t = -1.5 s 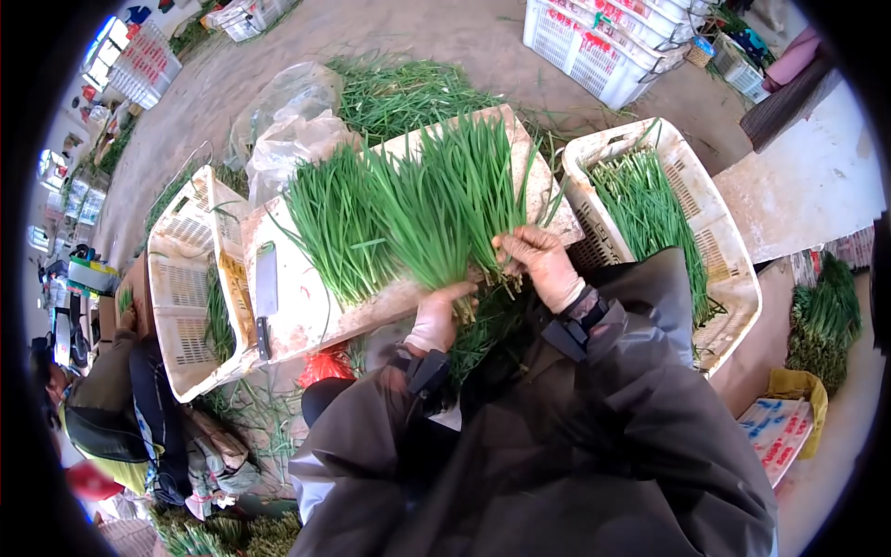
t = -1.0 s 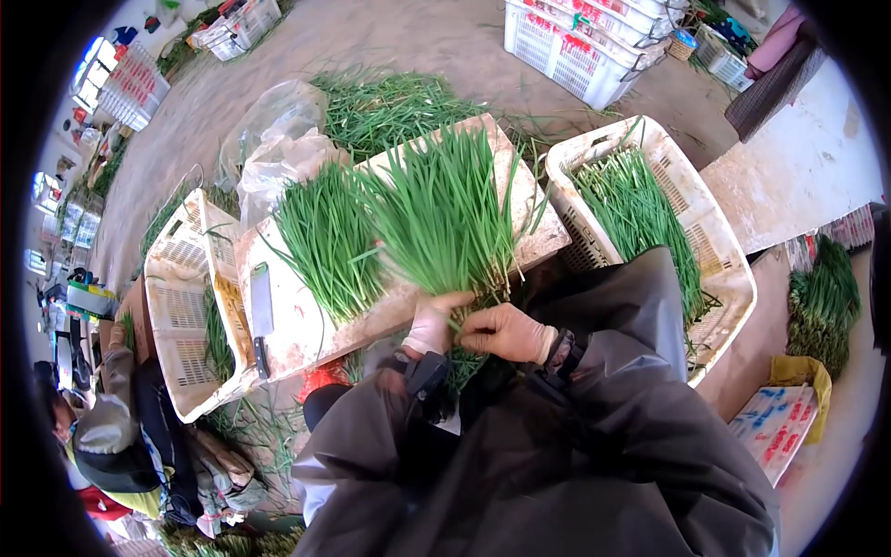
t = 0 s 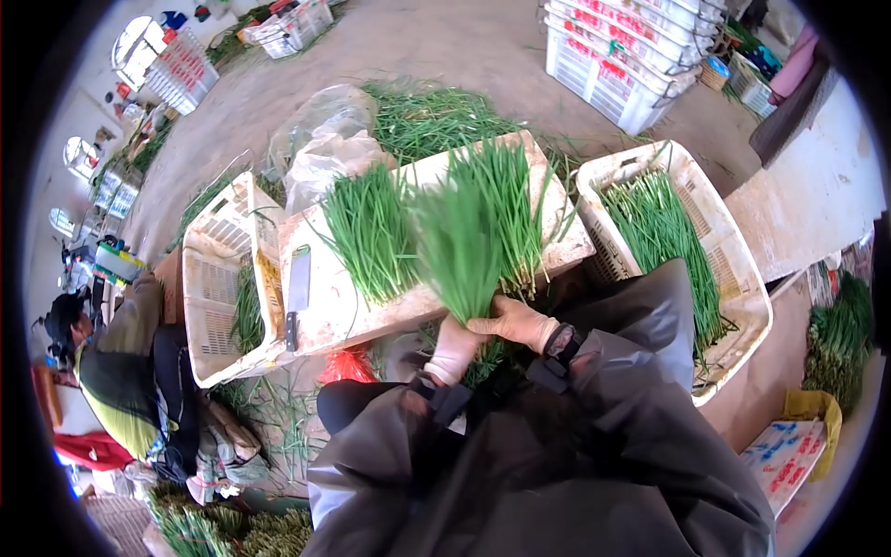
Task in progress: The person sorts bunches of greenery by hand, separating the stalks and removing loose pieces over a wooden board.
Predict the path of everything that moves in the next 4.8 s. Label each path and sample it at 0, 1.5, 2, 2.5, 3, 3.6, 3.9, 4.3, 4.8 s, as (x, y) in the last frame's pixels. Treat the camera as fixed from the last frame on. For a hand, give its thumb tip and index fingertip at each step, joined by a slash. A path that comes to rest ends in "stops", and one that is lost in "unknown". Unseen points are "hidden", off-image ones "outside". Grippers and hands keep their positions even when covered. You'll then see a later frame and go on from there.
bunch of green chives: (462, 258) (450, 307) (455, 289) (462, 295) (444, 293) (409, 269) (421, 272) (408, 271) (402, 267)
left hand: (492, 322)/(485, 304) (445, 309)/(489, 292) (462, 285)/(481, 278) (469, 293)/(483, 282) (455, 293)/(474, 278) (433, 277)/(435, 266) (442, 280)/(448, 268) (431, 276)/(425, 259) (425, 274)/(420, 262)
right hand: (469, 324)/(468, 313) (479, 371)/(460, 373) (496, 359)/(500, 314) (517, 294)/(519, 291) (484, 327)/(489, 325) (514, 321)/(518, 300) (487, 325)/(489, 310) (509, 319)/(499, 308) (489, 343)/(470, 336)

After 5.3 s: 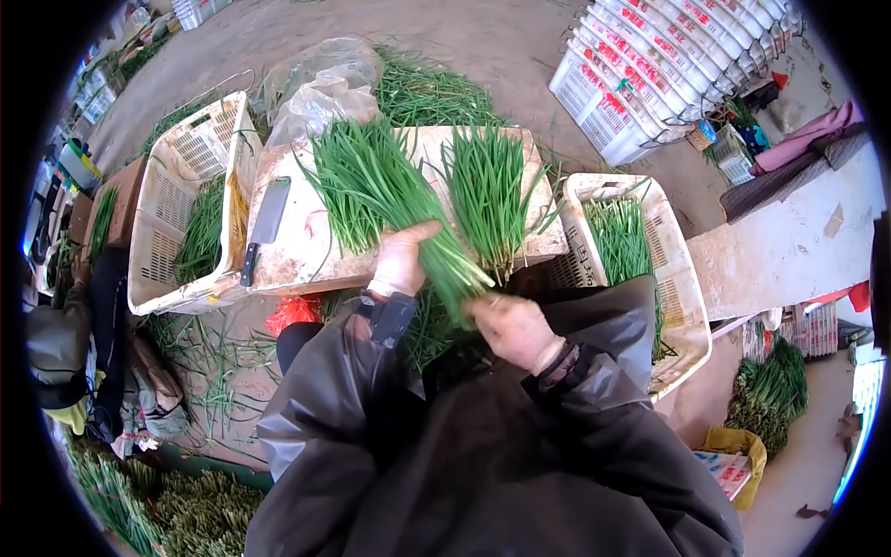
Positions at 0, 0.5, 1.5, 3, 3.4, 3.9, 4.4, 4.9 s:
bunch of green chives: (412, 209) (410, 212) (440, 152) (479, 200) (474, 187) (452, 119) (412, 136) (373, 150)
pile of trimmed green chives: (347, 203) (347, 203) (347, 203) (347, 203) (347, 203) (333, 148) (330, 147) (325, 162)
left hand: (434, 224)/(430, 211) (439, 227)/(436, 215) (474, 218)/(463, 191) (404, 177)/(393, 159) (331, 191)/(325, 184) (360, 225)/(334, 213) (343, 211)/(336, 217) (332, 220)/(335, 226)
right hand: (485, 323)/(478, 319) (474, 293)/(480, 283) (443, 260)/(464, 212) (473, 225)/(446, 215) (469, 194)/(447, 188) (439, 116)/(420, 114) (398, 131)/(387, 136) (352, 167)/(359, 163)

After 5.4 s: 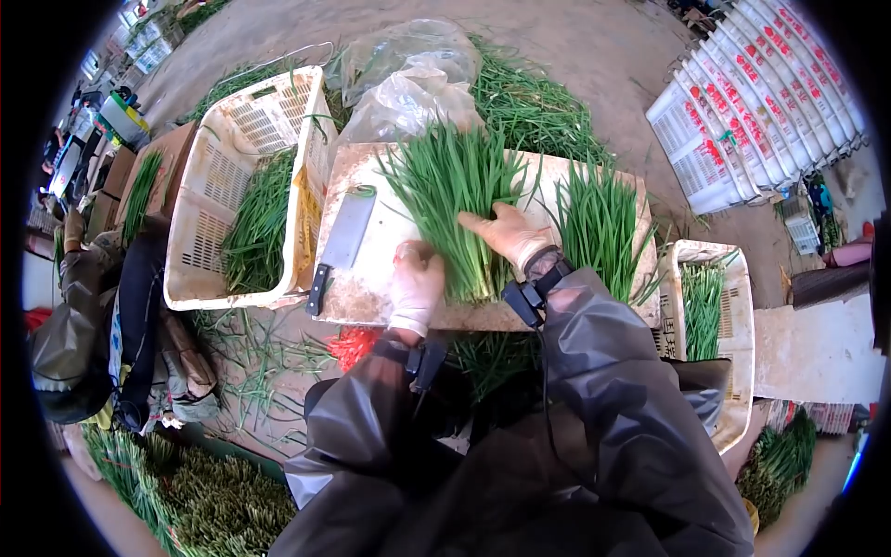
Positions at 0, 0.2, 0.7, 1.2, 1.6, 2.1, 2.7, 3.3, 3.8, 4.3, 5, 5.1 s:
bunch of green chives: (471, 209) (470, 211) (476, 204) (477, 200) (468, 169) (472, 181) (464, 176) (456, 172) (458, 178) (490, 201) (468, 204) (466, 203)
pile of trimmed green chives: (437, 202) (436, 204) (443, 197) (445, 191) (435, 172) (438, 188) (432, 183) (429, 177) (436, 178) (463, 191) (442, 194) (441, 193)
left hand: (436, 253)/(429, 246) (446, 245)/(423, 235) (494, 264)/(432, 220) (500, 269)/(469, 211) (483, 270)/(480, 253) (499, 267)/(463, 212) (492, 251)/(446, 200) (485, 252)/(467, 200) (481, 247)/(464, 199) (490, 249)/(468, 200) (476, 248)/(434, 208) (471, 248)/(434, 207)
right hand: (460, 217)/(494, 207) (471, 211)/(497, 202) (479, 214)/(506, 190) (498, 203)/(520, 172) (457, 211)/(463, 167) (543, 154)/(549, 130) (501, 205)/(504, 178) (489, 194)/(479, 165) (485, 170)/(481, 140) (553, 216)/(553, 209) (491, 251)/(493, 236) (491, 252)/(492, 239)

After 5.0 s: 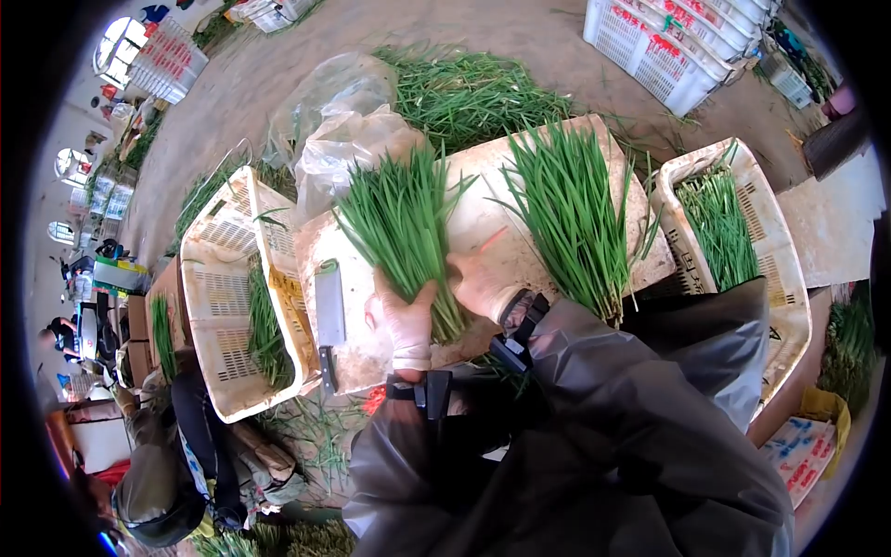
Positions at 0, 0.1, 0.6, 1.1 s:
right hand: (454, 278)/(452, 259) (456, 277)/(454, 262) (430, 244)/(442, 232) (464, 318)/(465, 313)

